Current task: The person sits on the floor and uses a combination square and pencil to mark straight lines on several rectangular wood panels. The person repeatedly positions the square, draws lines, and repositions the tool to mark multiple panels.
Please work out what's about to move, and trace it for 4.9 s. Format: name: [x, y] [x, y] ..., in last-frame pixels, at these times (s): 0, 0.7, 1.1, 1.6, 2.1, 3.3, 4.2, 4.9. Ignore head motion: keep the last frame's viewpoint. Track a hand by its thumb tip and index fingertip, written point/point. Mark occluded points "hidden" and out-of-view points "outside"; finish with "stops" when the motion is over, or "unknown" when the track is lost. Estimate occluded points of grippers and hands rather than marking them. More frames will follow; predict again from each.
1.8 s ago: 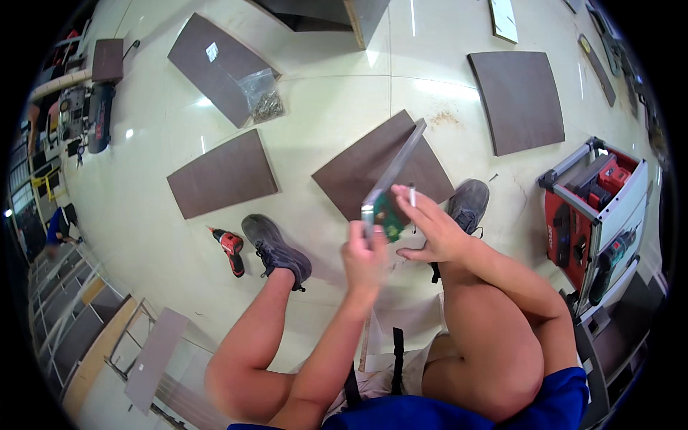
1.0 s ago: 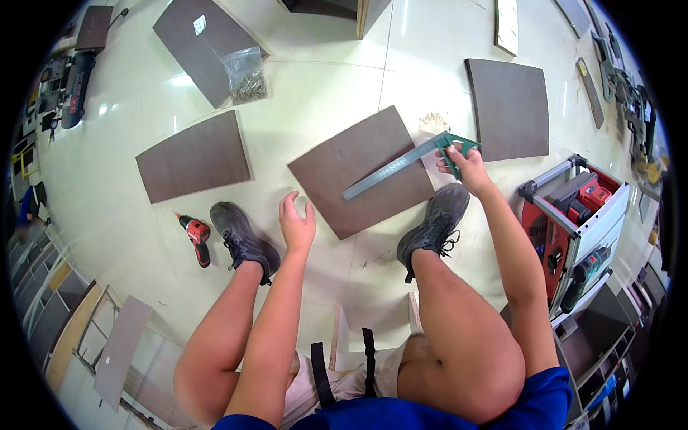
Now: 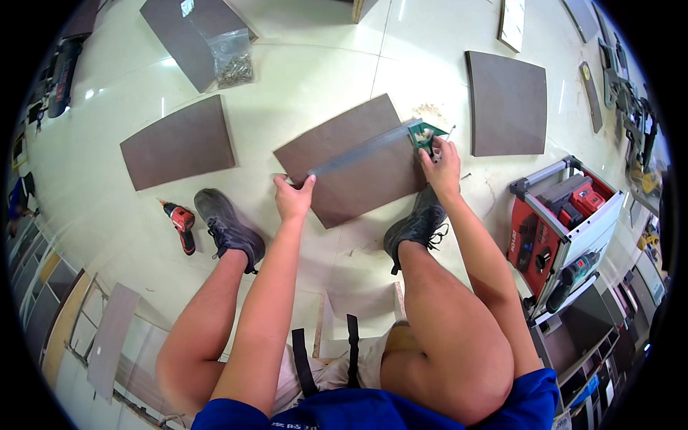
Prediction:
white pencil: [448, 135] [454, 124] [431, 114] [428, 115] [429, 114] [425, 113] stops
right hand: [424, 152]/[435, 138] [423, 143]/[437, 129] [412, 140]/[424, 113] [415, 141]/[423, 118] [415, 140]/[423, 117] [413, 140]/[419, 115] stops

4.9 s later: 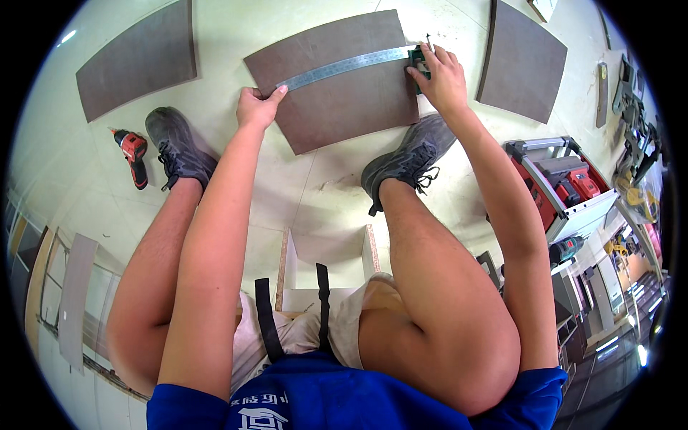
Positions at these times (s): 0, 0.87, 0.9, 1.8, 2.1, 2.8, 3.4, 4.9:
white pencil: [429, 43] [431, 43] [431, 43] [428, 23] [321, 59] [289, 70] [467, 33] [514, 44]
right hand: [412, 69]/[423, 44] [414, 69]/[424, 44] [414, 69]/[424, 44] [430, 52]/[412, 28] [308, 57]/[308, 68] [277, 68]/[288, 71] [457, 32]/[463, 39] [502, 46]/[506, 50]

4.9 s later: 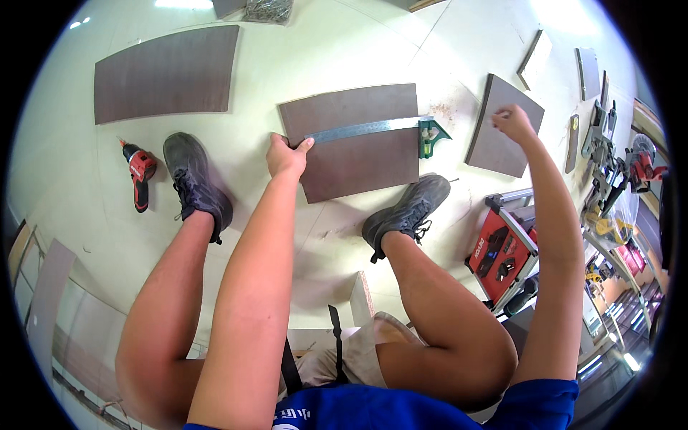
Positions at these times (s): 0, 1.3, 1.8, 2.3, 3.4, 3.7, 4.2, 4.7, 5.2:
combination square with green head: [378, 127] [368, 128] [362, 165] [362, 162] [367, 163] [368, 163] [377, 157] stops
white pencil: [503, 114] [450, 132] [431, 159] [438, 156] [444, 161] [444, 159] [450, 157] [454, 153] [458, 154]
left hand: [311, 141]/[287, 144] [295, 143]/[271, 142] [301, 175]/[285, 174] [289, 179]/[280, 175] [299, 183]/[293, 178] [302, 174]/[293, 173] [313, 166]/[294, 169] stops
right hand: [493, 116]/[495, 119] [416, 146]/[445, 124] [400, 178]/[427, 148] [403, 176]/[433, 146] [411, 178]/[438, 151] [409, 180]/[436, 154] [418, 172]/[442, 150] [422, 170]/[443, 149] [427, 173]/[447, 150]

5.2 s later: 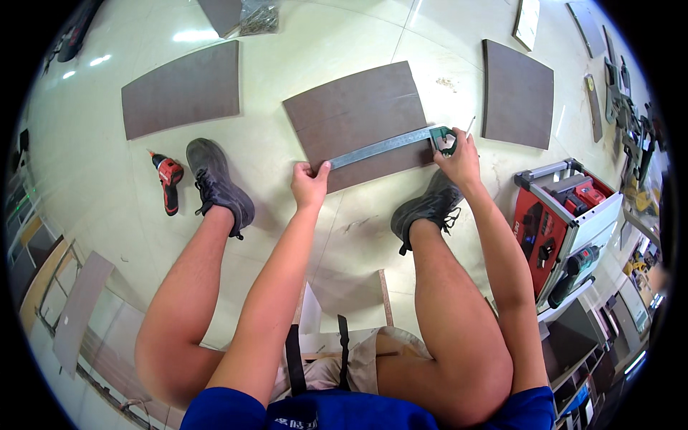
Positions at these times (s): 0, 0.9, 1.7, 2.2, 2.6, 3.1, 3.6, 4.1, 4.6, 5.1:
combination square with green head: [389, 144] [397, 154] [416, 165] [417, 160] [418, 160] [422, 159] [415, 154] [404, 154] [390, 150] [342, 170]
white pencil: [469, 128] [408, 169] [426, 151] [428, 146] [428, 146] [414, 148] [413, 145] [387, 170] [370, 163] [451, 170]
left hand: [327, 163]/[311, 168] [357, 187]/[345, 183] [367, 196]/[358, 189] [372, 186]/[365, 188] [375, 189]/[371, 187] [376, 191]/[372, 187] [372, 181]/[374, 181] [355, 179]/[355, 178] [341, 178]/[342, 175] [299, 191]/[298, 195]
right hand: [440, 153]/[458, 127] [393, 182]/[388, 161] [412, 160]/[411, 163] [410, 155]/[409, 158] [408, 155]/[406, 160] [387, 171]/[381, 169] [389, 161]/[382, 165] [369, 164]/[368, 174] [361, 163]/[361, 166] [427, 171]/[423, 162]

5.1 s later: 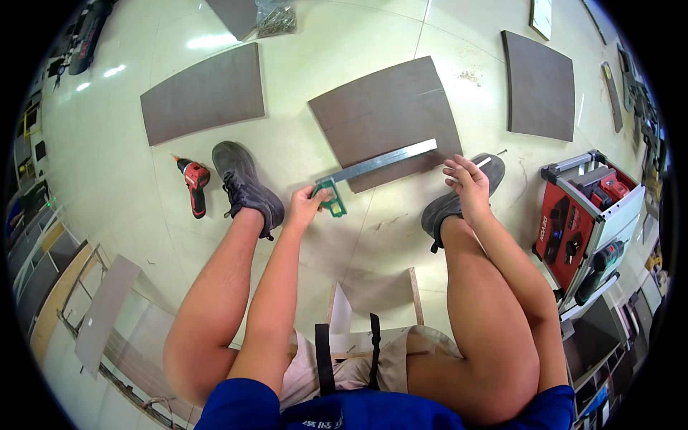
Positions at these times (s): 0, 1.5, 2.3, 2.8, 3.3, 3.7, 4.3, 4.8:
combination square with green head: [371, 166] [384, 160] [384, 154] [383, 154] [383, 149] [385, 149] [377, 154] [378, 155]
white pencil: [480, 164] [435, 161] [484, 131] [479, 130] [479, 124] [479, 115] [364, 146] [359, 146]
left hand: [328, 187]/[328, 191] [346, 184]/[329, 197] [343, 171]/[330, 175] [344, 172]/[329, 175] [344, 168]/[328, 173] [344, 169]/[328, 176] [349, 170]/[334, 175] [350, 171]/[336, 174]
right hand: [457, 165]/[452, 156] [433, 184]/[424, 153] [457, 153]/[468, 131] [459, 153]/[465, 132] [464, 151]/[466, 129] [473, 138]/[461, 115] [362, 140]/[362, 143] [355, 150]/[356, 147]

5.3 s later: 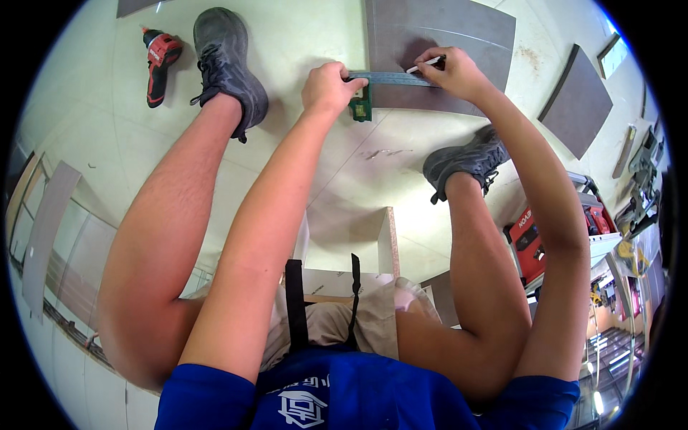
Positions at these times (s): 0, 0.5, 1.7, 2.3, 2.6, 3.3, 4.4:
white pencil: [425, 64] [385, 61] [446, 88] [449, 86] [455, 86] [388, 67] [512, 85]
left hand: [364, 84]/[343, 86] [362, 83]/[341, 79] [377, 120]/[377, 89] [386, 124]/[397, 93] [396, 127]/[408, 93] [408, 125]/[409, 97] [410, 127]/[407, 105]
right hand: [421, 67]/[420, 66] [382, 66]/[381, 63] [452, 117]/[444, 101] [455, 115]/[447, 100] [454, 111]/[450, 93] [383, 64]/[383, 65] [513, 80]/[510, 83]

